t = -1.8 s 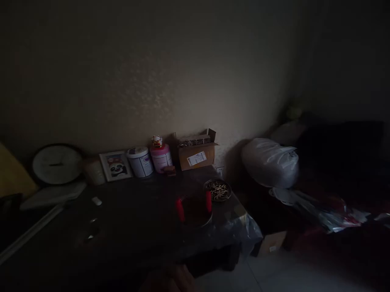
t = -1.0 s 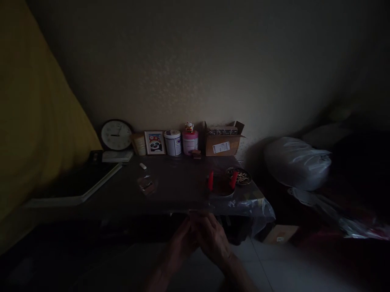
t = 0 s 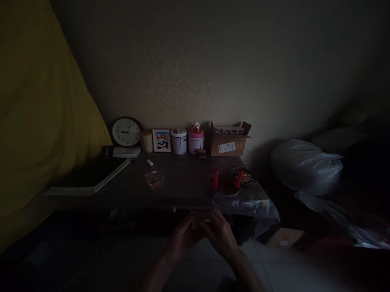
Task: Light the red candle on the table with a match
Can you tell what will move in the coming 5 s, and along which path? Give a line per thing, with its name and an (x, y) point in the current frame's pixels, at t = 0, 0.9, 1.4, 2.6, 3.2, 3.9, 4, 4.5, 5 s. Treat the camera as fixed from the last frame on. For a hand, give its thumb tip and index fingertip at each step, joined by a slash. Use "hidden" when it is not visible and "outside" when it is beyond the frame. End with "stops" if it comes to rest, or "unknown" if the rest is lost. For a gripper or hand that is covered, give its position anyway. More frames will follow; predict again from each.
small brown matchbox: (200, 218) (199, 234) (198, 228) (194, 218) (193, 218) (193, 221) (194, 221) (197, 213) (197, 215)
left hand: (193, 215)/(201, 212) (198, 221)/(203, 225) (194, 221)/(199, 211) (188, 213)/(191, 203) (188, 212)/(194, 205) (189, 212)/(198, 212) (189, 212)/(198, 214) (192, 218)/(194, 205) (195, 222)/(196, 206)
right hand: (202, 222)/(198, 217) (206, 223)/(204, 227) (215, 213)/(212, 213) (209, 215)/(206, 214) (198, 227)/(198, 210) (198, 228)/(197, 212) (198, 227)/(197, 213) (202, 221)/(202, 208) (201, 222)/(200, 210)

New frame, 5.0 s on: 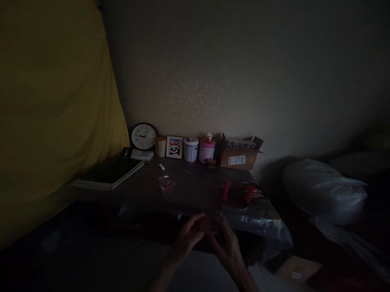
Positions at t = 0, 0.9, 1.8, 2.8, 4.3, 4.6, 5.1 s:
small brown matchbox: (206, 225) (205, 225) (203, 227) (205, 224) (202, 232) (200, 237) (199, 242)
wooden match: hidden hidden (219, 221) (217, 220) (209, 229) (207, 234) (214, 243)
left hand: (205, 231)/(206, 215) (205, 228)/(206, 219) (205, 226)/(208, 219) (204, 225)/(208, 217) (203, 226)/(206, 227) (200, 230)/(203, 231) (201, 230)/(202, 232)
right hand: (210, 232)/(209, 220) (211, 232)/(210, 219) (220, 224)/(219, 223) (221, 220)/(218, 222) (215, 229)/(210, 227) (215, 234)/(210, 232) (228, 239)/(222, 233)

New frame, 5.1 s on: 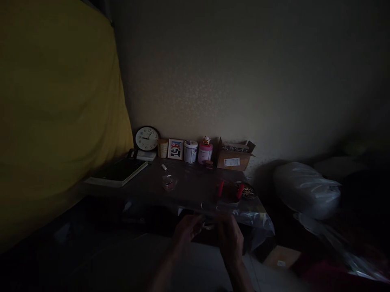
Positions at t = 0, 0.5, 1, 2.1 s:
small brown matchbox: (197, 225) (193, 221) (169, 234) (174, 234)
wooden match: (209, 224) (223, 212) (232, 206) (230, 195)
left hand: (199, 217)/(200, 219) (192, 218)/(195, 217) (169, 224)/(172, 223) (174, 227)/(177, 227)
right hand: (219, 221)/(215, 218) (229, 214)/(226, 212) (238, 211)/(235, 210) (236, 197)/(233, 197)

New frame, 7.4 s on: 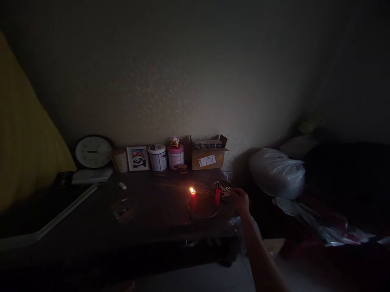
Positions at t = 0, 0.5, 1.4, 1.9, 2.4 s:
right hand: (231, 191)/(230, 190) (233, 199)/(230, 198) (176, 249)/(173, 246) (172, 252)/(170, 248) (172, 252)/(170, 248)

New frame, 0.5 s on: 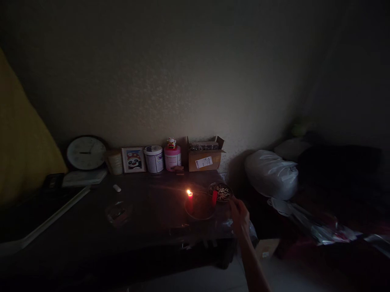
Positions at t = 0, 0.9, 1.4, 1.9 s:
right hand: (229, 200)/(227, 199) (172, 253)/(169, 250) (168, 256)/(166, 252) (168, 256)/(165, 253)

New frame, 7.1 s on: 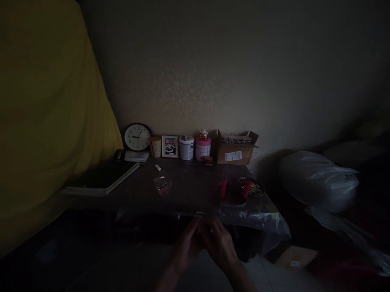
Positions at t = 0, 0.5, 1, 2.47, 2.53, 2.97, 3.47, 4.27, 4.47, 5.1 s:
small brown matchbox: (200, 221) (202, 237) (199, 239) (196, 233) (195, 233) (193, 231) (195, 228) (202, 226) stops
wooden match: hidden hidden hidden (207, 226) (206, 226) (200, 229) (207, 223) (218, 214) (219, 213) (213, 219)
left hand: (198, 218)/(209, 217) (203, 226)/(211, 224) (200, 226)/(208, 225) (197, 222)/(201, 217) (197, 222)/(200, 218) (193, 218)/(195, 224) (193, 215)/(197, 218) (201, 221)/(205, 217) stops
right hand: (205, 231)/(201, 222) (210, 229)/(203, 228) (210, 233)/(202, 231) (211, 225)/(210, 226) (210, 226)/(210, 227) (201, 232)/(202, 234) (196, 236)/(195, 239) (214, 220)/(215, 222) (219, 217)/(220, 214) (215, 219)/(213, 218)

